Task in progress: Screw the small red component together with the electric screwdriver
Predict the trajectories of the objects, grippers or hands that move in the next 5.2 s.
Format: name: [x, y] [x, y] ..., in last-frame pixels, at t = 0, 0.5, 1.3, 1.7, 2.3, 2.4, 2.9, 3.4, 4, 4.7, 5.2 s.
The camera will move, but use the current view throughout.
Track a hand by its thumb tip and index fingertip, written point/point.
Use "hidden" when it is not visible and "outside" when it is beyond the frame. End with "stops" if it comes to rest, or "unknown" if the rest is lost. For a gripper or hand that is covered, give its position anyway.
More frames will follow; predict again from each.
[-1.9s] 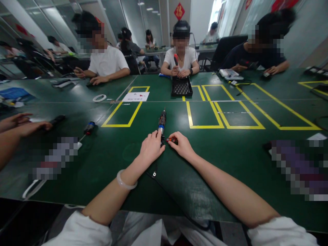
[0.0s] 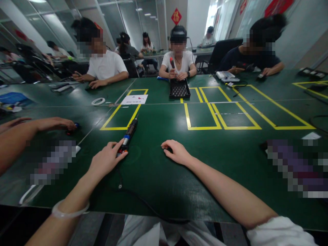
black and blue electric screwdriver: [128, 136] [101, 139] [102, 138] [97, 143] [97, 143] [97, 143] [97, 143] [97, 143] [97, 143] [99, 141] [113, 138]
left hand: [127, 151]/[124, 140] [97, 151]/[95, 143] [107, 148]/[103, 147] [157, 140]/[162, 136] [163, 147]/[163, 140] [162, 147]/[162, 143] [162, 147]/[162, 145] [163, 148]/[164, 145] [160, 143]/[161, 141] [102, 154]/[96, 145] [117, 152]/[111, 141]
right hand: [166, 151]/[162, 149] [165, 151]/[162, 150] [165, 151]/[162, 150] [165, 150]/[162, 146] [165, 147]/[163, 144] [165, 147]/[163, 145] [165, 147]/[163, 145] [165, 144]/[165, 145] [165, 147]/[165, 144] stops

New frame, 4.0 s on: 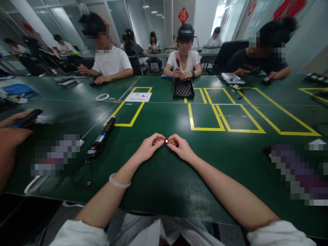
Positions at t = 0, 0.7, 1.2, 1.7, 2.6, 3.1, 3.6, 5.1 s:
black and blue electric screwdriver: [102, 138] [103, 136] [116, 133] [160, 130] [166, 129] [164, 130] [154, 131] [96, 134]
left hand: [163, 141]/[164, 139] [105, 149]/[99, 140] [120, 148]/[114, 136] [159, 148]/[157, 133] [166, 147]/[164, 133] [166, 145]/[163, 133] [152, 146]/[150, 134] [103, 144]/[99, 143]
right hand: [168, 145]/[168, 143] [167, 146]/[166, 144] [166, 147]/[166, 145] [168, 146]/[168, 144] [169, 146]/[167, 146] [168, 147]/[165, 146] [167, 149]/[164, 147] [167, 150]/[164, 149]

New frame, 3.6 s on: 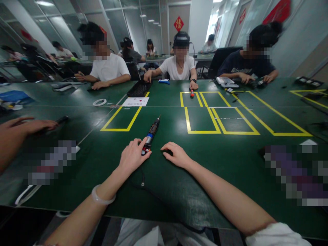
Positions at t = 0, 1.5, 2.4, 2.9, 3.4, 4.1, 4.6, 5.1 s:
black and blue electric screwdriver: [150, 136] [92, 141] [87, 145] stops
left hand: [149, 151]/[147, 138] [100, 150]/[95, 149] [164, 150]/[164, 146] [162, 149]/[163, 147] [163, 149]/[164, 146] [158, 143]/[158, 140] [102, 152]/[93, 144] [93, 157]/[85, 153]
right hand: [164, 154]/[161, 151] [164, 154]/[161, 154] [165, 151]/[165, 149] [166, 150]/[165, 145] [166, 147]/[166, 148] [165, 148]/[165, 146] stops

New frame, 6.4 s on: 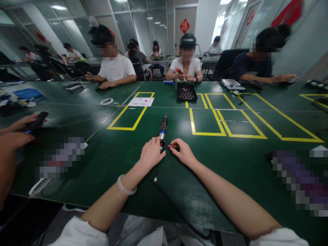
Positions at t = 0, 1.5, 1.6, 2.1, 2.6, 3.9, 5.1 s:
black and blue electric screwdriver: [163, 133] [151, 138] [139, 140] [101, 143] hidden [98, 145] [98, 145]
left hand: [164, 150]/[160, 140] [148, 155]/[144, 142] [137, 155]/[132, 143] [101, 155]/[95, 147] unknown
right hand: [172, 149]/[171, 147] [171, 154]/[167, 153] [171, 154]/[167, 154] [171, 154]/[168, 155] [171, 154]/[168, 156] [170, 153]/[167, 149] [171, 146]/[172, 147]

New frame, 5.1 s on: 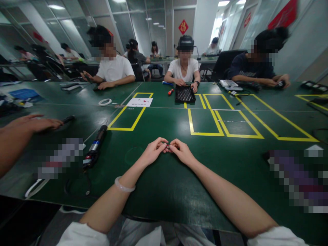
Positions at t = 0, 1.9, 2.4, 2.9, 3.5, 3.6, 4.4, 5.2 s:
black and blue electric screwdriver: [95, 146] hidden [149, 136] [164, 135] [165, 135] [164, 135] [128, 142] [94, 143]
right hand: [169, 147]/[170, 148] [168, 148]/[169, 147] [170, 148]/[170, 146] [171, 150]/[170, 147] [170, 150]/[167, 146] [170, 150]/[167, 145] [166, 157]/[163, 154] [166, 157]/[163, 155]

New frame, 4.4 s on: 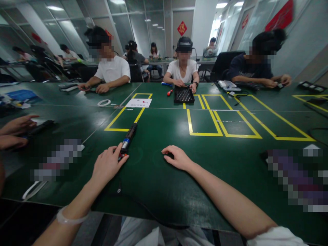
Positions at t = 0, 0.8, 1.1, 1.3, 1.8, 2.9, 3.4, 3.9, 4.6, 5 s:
black and blue electric screwdriver: [127, 142] [93, 144] [94, 142] [93, 145] stops
left hand: [127, 155]/[122, 144] [94, 155]/[86, 158] [94, 152]/[90, 153] [120, 147]/[119, 146] [169, 145]/[170, 136] [166, 149]/[167, 146] stops
right hand: [165, 157]/[162, 154] [165, 158]/[162, 156] [165, 158]/[163, 156] [165, 157]/[163, 156] [169, 149]/[167, 145] [169, 149]/[168, 146] [169, 149]/[168, 146] [169, 149]/[168, 147] [170, 146]/[170, 144] [171, 146]/[169, 144]

